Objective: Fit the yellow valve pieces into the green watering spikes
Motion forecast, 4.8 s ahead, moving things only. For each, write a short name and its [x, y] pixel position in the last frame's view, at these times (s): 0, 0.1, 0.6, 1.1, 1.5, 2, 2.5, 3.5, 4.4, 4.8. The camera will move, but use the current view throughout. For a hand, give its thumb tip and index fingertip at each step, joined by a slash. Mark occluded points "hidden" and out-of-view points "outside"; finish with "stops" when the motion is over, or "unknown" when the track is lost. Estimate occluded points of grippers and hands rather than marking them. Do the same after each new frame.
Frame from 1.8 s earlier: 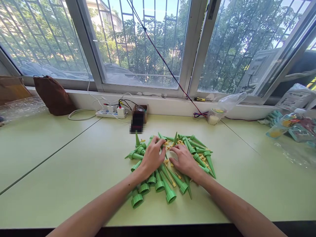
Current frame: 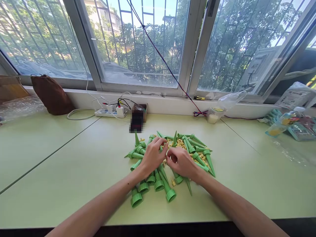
green watering spike: [177, 176] [175, 172] [174, 152] [171, 149] [169, 144] stops
left hand: [166, 143]/[167, 145] [168, 143]/[169, 148] [173, 149]/[174, 154] [173, 151]/[171, 152] [169, 146]/[168, 147] [169, 147]/[168, 147] [169, 147]/[168, 146] [169, 148]/[168, 147] stops
right hand: [168, 157]/[171, 162] [169, 154]/[171, 158] [179, 142]/[179, 144] [180, 141]/[180, 142] [172, 147]/[171, 151] [170, 157]/[170, 158] [168, 159]/[170, 159] stops

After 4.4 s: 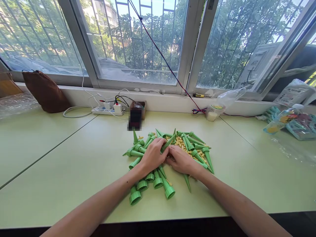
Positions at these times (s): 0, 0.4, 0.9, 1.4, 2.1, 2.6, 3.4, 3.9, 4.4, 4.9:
right hand: [166, 158]/[169, 159] [166, 158]/[169, 159] [166, 158]/[169, 160] [165, 159]/[169, 160] [169, 153]/[168, 156] [169, 146]/[169, 152] [174, 141]/[172, 145] [173, 143]/[170, 142] stops

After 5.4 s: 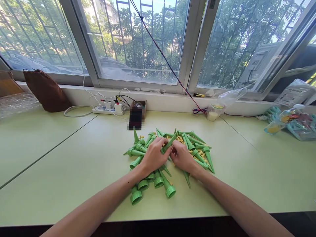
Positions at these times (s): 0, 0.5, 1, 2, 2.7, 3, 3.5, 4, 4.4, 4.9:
right hand: [173, 152]/[173, 153] [172, 154]/[173, 154] [172, 149]/[171, 150] [170, 152]/[173, 156] [171, 155]/[172, 158] stops

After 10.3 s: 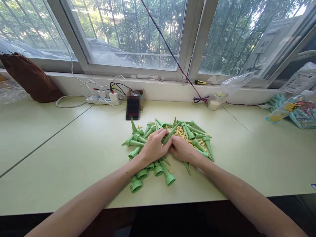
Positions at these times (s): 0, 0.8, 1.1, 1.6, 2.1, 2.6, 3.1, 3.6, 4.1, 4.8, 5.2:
right hand: [170, 146]/[172, 148] [170, 136]/[170, 141] [171, 132]/[170, 137] [173, 131]/[173, 136] [174, 131]/[174, 135] [174, 131]/[173, 135] [175, 131]/[174, 136] [175, 131]/[175, 137] [174, 132]/[174, 137] [174, 130]/[175, 136] [175, 129]/[175, 136]

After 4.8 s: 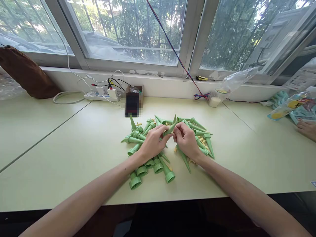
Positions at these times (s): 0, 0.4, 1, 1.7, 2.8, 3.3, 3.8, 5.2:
green watering spike: [170, 130] [170, 130] [171, 132] [171, 133] [170, 130] [170, 131] [163, 126] [156, 117]
left hand: [171, 134]/[171, 133] [171, 134]/[170, 134] [172, 136]/[171, 137] [170, 135]/[175, 131] [169, 132]/[173, 130] [170, 133]/[174, 131] [165, 128]/[166, 129] [161, 122]/[162, 121]
right hand: [174, 127]/[175, 133] [175, 127]/[175, 133] [173, 127]/[176, 136] [172, 128]/[174, 134] [172, 129]/[171, 131] [172, 128]/[174, 136] [171, 133]/[171, 136] [180, 129]/[175, 128]

